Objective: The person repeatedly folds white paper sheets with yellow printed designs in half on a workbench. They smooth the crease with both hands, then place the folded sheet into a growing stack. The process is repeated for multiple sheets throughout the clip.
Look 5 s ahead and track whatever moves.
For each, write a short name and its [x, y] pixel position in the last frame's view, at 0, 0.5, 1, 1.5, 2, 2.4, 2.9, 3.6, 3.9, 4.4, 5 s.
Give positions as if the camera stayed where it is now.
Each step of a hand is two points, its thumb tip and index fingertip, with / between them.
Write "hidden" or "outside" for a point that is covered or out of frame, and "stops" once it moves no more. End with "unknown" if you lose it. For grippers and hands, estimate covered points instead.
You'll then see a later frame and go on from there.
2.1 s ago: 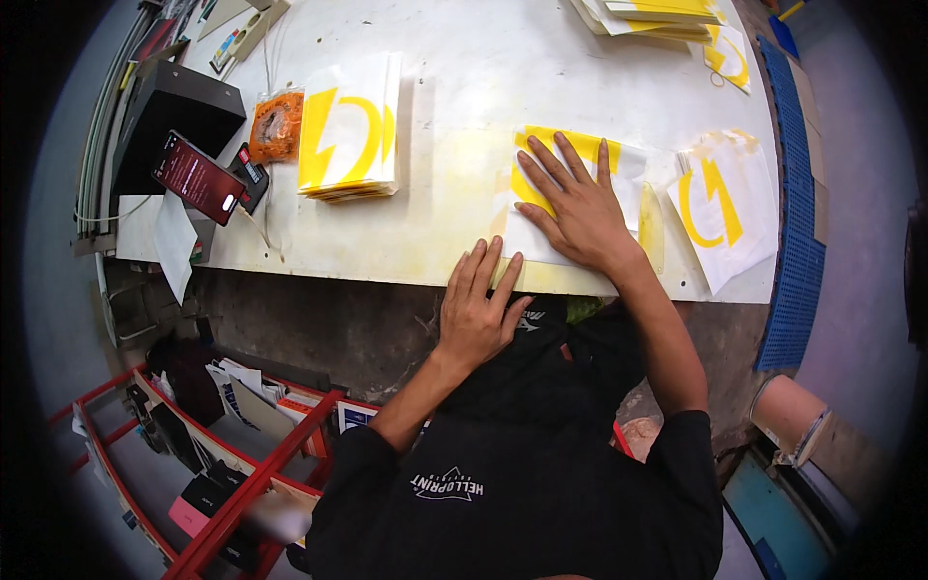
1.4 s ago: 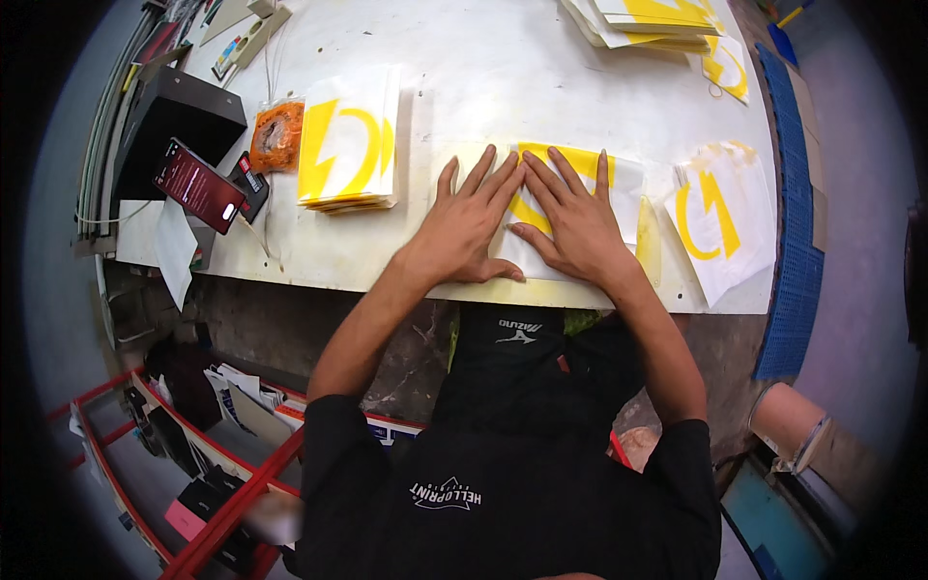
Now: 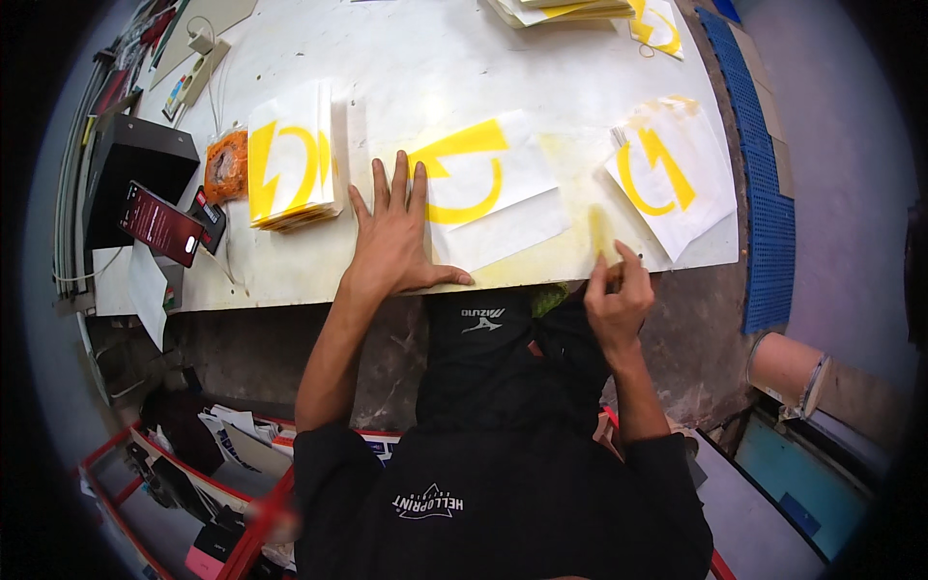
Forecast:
white paper sheet with yellow print: [478, 191] [479, 200] [493, 215] [491, 198] [494, 205] [492, 213] [501, 197] stops
yellowish plastic creasing tool: [599, 235] [515, 280] [512, 203] [574, 136] [570, 143] stops
left hand: [464, 284]/[415, 167] [467, 254]/[437, 170] [478, 282]/[432, 171] [462, 264]/[437, 157] [466, 258]/[473, 229] [460, 246]/[461, 220] [456, 242]/[460, 213] [463, 263]/[467, 239] [464, 261]/[468, 240] [451, 269]/[451, 241] [456, 269]/[447, 243]
right hand: [590, 264]/[601, 247] [527, 305]/[533, 285] [520, 236]/[526, 215] [577, 168]/[590, 140] [543, 246]/[531, 231] [537, 243]/[536, 235] [546, 229]/[540, 223] [531, 268]/[533, 238] [532, 267]/[533, 239] [544, 263]/[547, 237] [567, 254]/[573, 230]

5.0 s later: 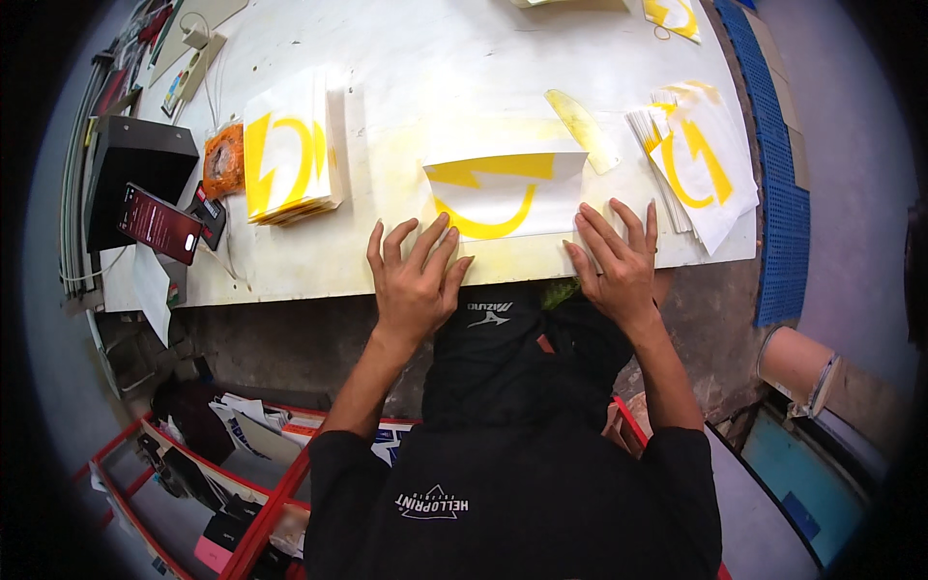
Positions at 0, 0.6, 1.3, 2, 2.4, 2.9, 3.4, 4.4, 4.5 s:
white paper sheet with yellow print: [505, 191] [493, 202] [515, 209] [517, 205] [515, 207] [528, 192] [505, 203] [499, 191] [499, 192]
yellowish plastic creasing tool: [581, 129] [581, 129] [585, 142] [485, 187] [603, 205] [469, 244] [522, 306] [508, 270] [526, 263]
left hand: [460, 261]/[451, 234] [516, 272]/[513, 239] [511, 247]/[477, 184] [508, 246]/[458, 183] [510, 240]/[473, 182] [501, 144]/[523, 152] [505, 233]/[500, 177] [500, 234]/[489, 168] [500, 233]/[489, 168]
right hand: [577, 246]/[583, 221] [517, 187]/[513, 171] [573, 186]/[596, 156] [520, 199]/[513, 175] [609, 226]/[615, 205] [490, 254]/[481, 244] [548, 333]/[539, 308] [533, 289]/[535, 268] [547, 280]/[551, 258]

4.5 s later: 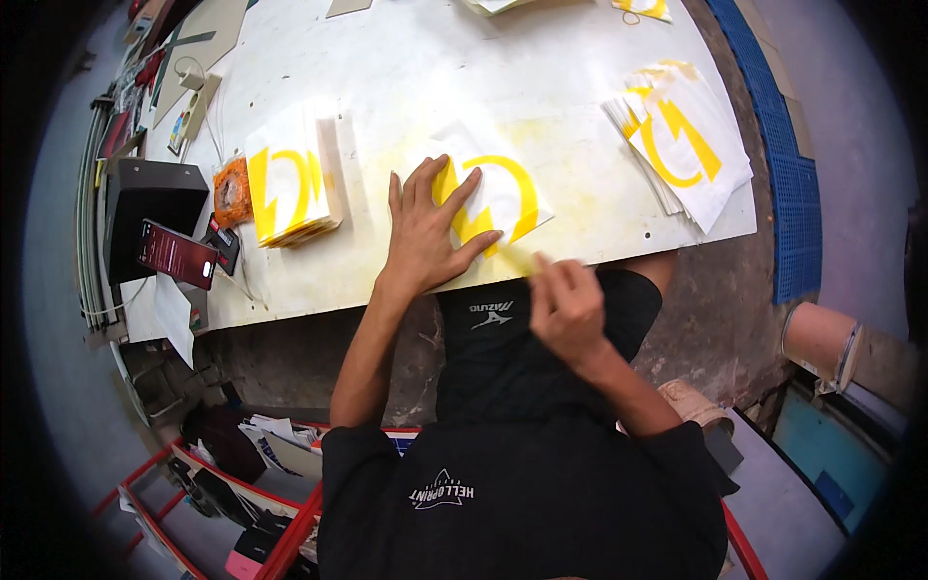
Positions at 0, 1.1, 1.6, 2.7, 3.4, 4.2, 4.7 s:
white paper sheet with yellow print: [484, 196] [224, 135] [283, 183] stops
yellowish plastic creasing tool: [519, 261] [574, 177] [573, 177] [562, 178] [571, 181] stops
white charging cable: [248, 294] hidden hidden hidden hidden [234, 263] [233, 269]
left hand: [494, 236]/[477, 174] [257, 212]/[238, 193] [315, 234]/[307, 224] [331, 157]/[255, 137] [336, 152]/[245, 142] [234, 257]/[238, 266] [235, 260]/[235, 264]
right hand: [544, 275]/[544, 254] [593, 192]/[594, 170] [593, 188]/[595, 168] [574, 191]/[580, 170] [580, 187]/[583, 170] [591, 190]/[595, 175] [597, 189]/[600, 175]

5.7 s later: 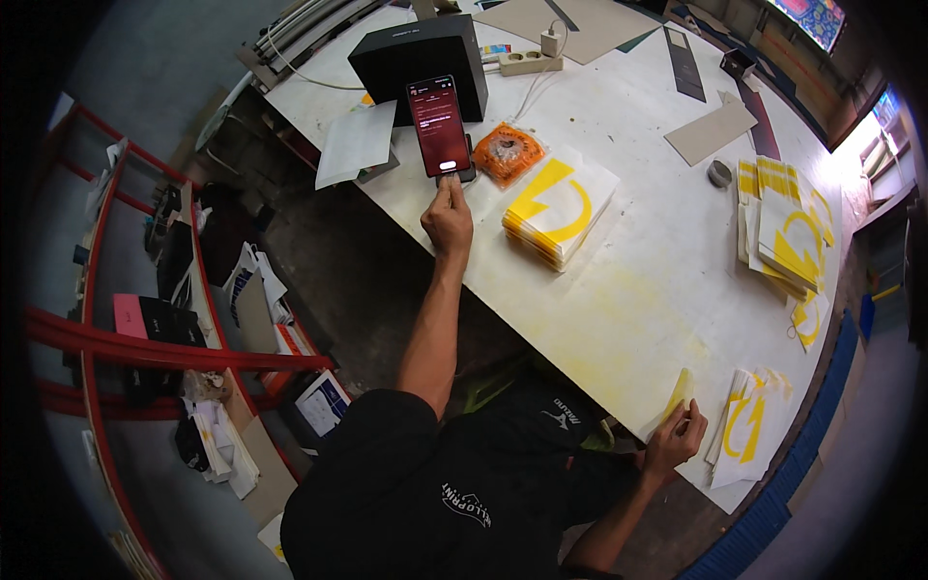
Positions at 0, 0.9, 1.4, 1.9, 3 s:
smartphone with red screen and black stand: [439, 128] [439, 128] [439, 128] [429, 113] [680, 173]
white charging cable: [451, 183] [576, 64] [636, 155] [636, 155] hidden
left hand: [457, 178]/[450, 176] [588, 69]/[579, 69] [571, 94]/[535, 54] [458, 133]/[388, 101] [687, 216]/[653, 107]

